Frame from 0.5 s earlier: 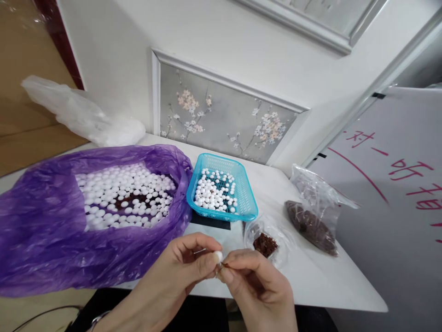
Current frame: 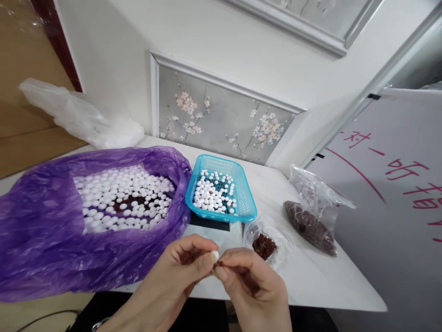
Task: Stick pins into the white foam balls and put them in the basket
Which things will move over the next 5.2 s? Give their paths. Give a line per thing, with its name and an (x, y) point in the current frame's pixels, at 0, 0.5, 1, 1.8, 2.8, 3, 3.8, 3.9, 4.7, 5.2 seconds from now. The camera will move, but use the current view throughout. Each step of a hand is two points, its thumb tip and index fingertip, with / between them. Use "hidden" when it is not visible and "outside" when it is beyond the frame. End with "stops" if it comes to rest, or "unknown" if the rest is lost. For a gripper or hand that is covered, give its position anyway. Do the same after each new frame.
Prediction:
white foam ball: (215, 255) (216, 261) (214, 263) (214, 264) (220, 268) (218, 255) hidden hidden hidden hidden
left hand: (220, 255)/(215, 253) (221, 257)/(219, 257) (221, 261)/(217, 265) (219, 266)/(216, 274) (224, 273)/(224, 276) (223, 253)/(223, 256) (190, 195)/(201, 186) (156, 201)/(169, 197) (153, 211)/(161, 211) (197, 224)/(192, 218)
right hand: (219, 268)/(223, 269) (226, 264)/(225, 266) (225, 265)/(221, 276) (225, 262)/(222, 277) (229, 262)/(226, 266) (242, 252)/(229, 256) (255, 246)/(247, 251) (256, 245)/(248, 251) (264, 243)/(257, 246) (271, 239)/(264, 239)

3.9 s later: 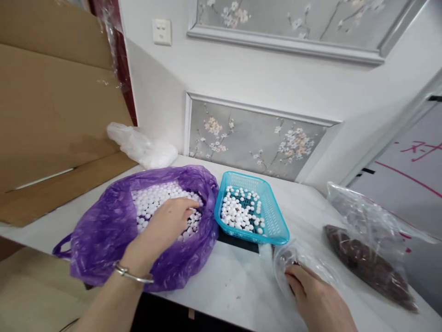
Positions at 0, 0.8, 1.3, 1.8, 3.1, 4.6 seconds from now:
white foam ball: hidden hidden (226, 237) (270, 268) hidden hidden
white foam ball: hidden hidden hidden hidden (202, 220) (244, 274)
small brown pin: hidden hidden hidden (302, 269) (279, 284) (250, 282)
left hand: (192, 212)/(202, 210) (189, 221)/(195, 222) (231, 238)/(225, 231) (274, 268)/(273, 262) (206, 220)/(204, 219) (251, 277)/(248, 275)
right hand: (292, 272)/(283, 278) (302, 270)/(294, 272) (311, 266)/(301, 265) (308, 272)/(303, 266) (282, 282)/(281, 287) (255, 284)/(252, 290)

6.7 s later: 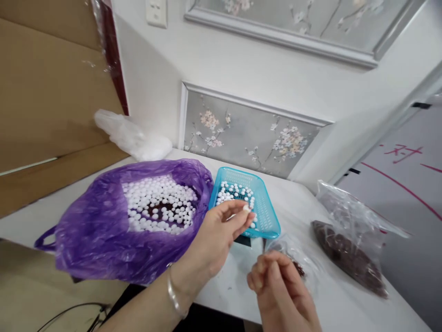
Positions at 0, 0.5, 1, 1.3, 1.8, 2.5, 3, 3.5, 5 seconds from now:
white foam ball: hidden hidden hidden (190, 220) (221, 237) (250, 251) (255, 255) (247, 254) (245, 267)
small brown pin: hidden hidden hidden hidden hidden (292, 257) hidden hidden (250, 262)
left hand: (249, 212)/(251, 206) (169, 217)/(175, 218) (180, 219)/(180, 223) (196, 221)/(195, 217) (219, 239)/(221, 231) (248, 250)/(251, 246) (259, 254)/(255, 251) (249, 253)/(249, 250) (248, 264)/(246, 263)

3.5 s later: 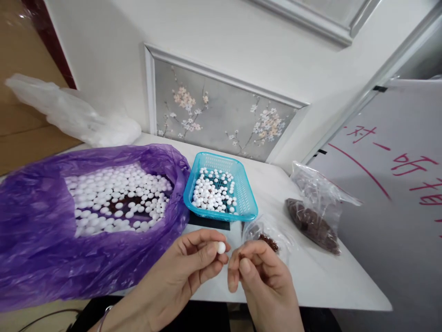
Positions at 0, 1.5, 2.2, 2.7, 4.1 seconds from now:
white foam ball: (220, 247) (218, 262) (217, 262) (212, 261) (212, 267)
small brown pin: hidden (224, 255) (222, 257) (219, 262) hidden
left hand: (223, 246)/(223, 243) (221, 259)/(220, 257) (219, 258)/(216, 257) (218, 261)/(221, 262) (220, 272)/(222, 266)
right hand: (244, 257)/(240, 257) (233, 260)/(226, 259) (229, 264)/(218, 261) (225, 259)/(221, 268) (221, 257)/(219, 266)

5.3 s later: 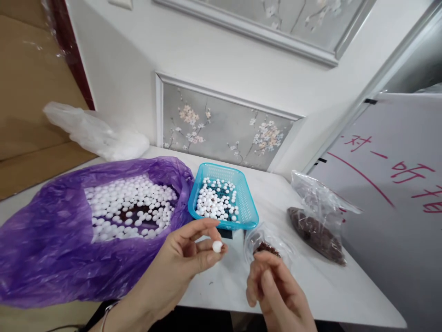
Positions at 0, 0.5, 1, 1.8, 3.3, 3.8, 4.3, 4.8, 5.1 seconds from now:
white foam ball: hidden hidden hidden (227, 260) (241, 261) (239, 265) (235, 268) (231, 270) (229, 272)
small brown pin: hidden hidden hidden hidden (246, 266) (245, 268) (242, 272) (241, 276) (240, 279)
left hand: (222, 251)/(218, 229) (168, 208)/(180, 204) (147, 216)/(153, 215) (232, 262)/(233, 255) (246, 261)/(248, 264) (248, 270)/(248, 268) (246, 276)/(247, 275) (248, 286)/(248, 282) (234, 271)/(234, 262)

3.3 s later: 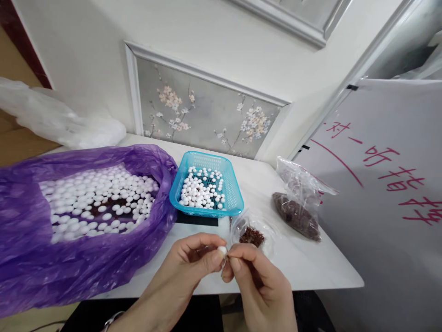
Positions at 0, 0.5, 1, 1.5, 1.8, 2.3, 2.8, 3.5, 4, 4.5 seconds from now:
white foam ball: (222, 251) (219, 255) (215, 258) (211, 261) (208, 263) (207, 261) (206, 264) (206, 264) (206, 267) (208, 262)
small brown pin: (227, 255) (226, 257) (223, 261) (221, 266) (220, 269) (215, 265) (212, 267) hidden hidden hidden
left hand: (226, 250)/(229, 253) (228, 259)/(228, 257) (226, 266)/(228, 264) (228, 275)/(228, 271) (214, 262)/(214, 252) (215, 257)/(212, 259) (212, 265)/(207, 263) (209, 265)/(206, 266) (210, 269)/(207, 270) (212, 260)/(212, 265)
right hand: (234, 257)/(227, 261) (230, 259)/(227, 259) (232, 266)/(223, 266) (229, 266)/(223, 277) (228, 266)/(225, 278) (223, 264)/(218, 278) (223, 263)/(215, 281) (221, 266)/(217, 267) (214, 262)/(217, 268) (221, 253)/(217, 261)

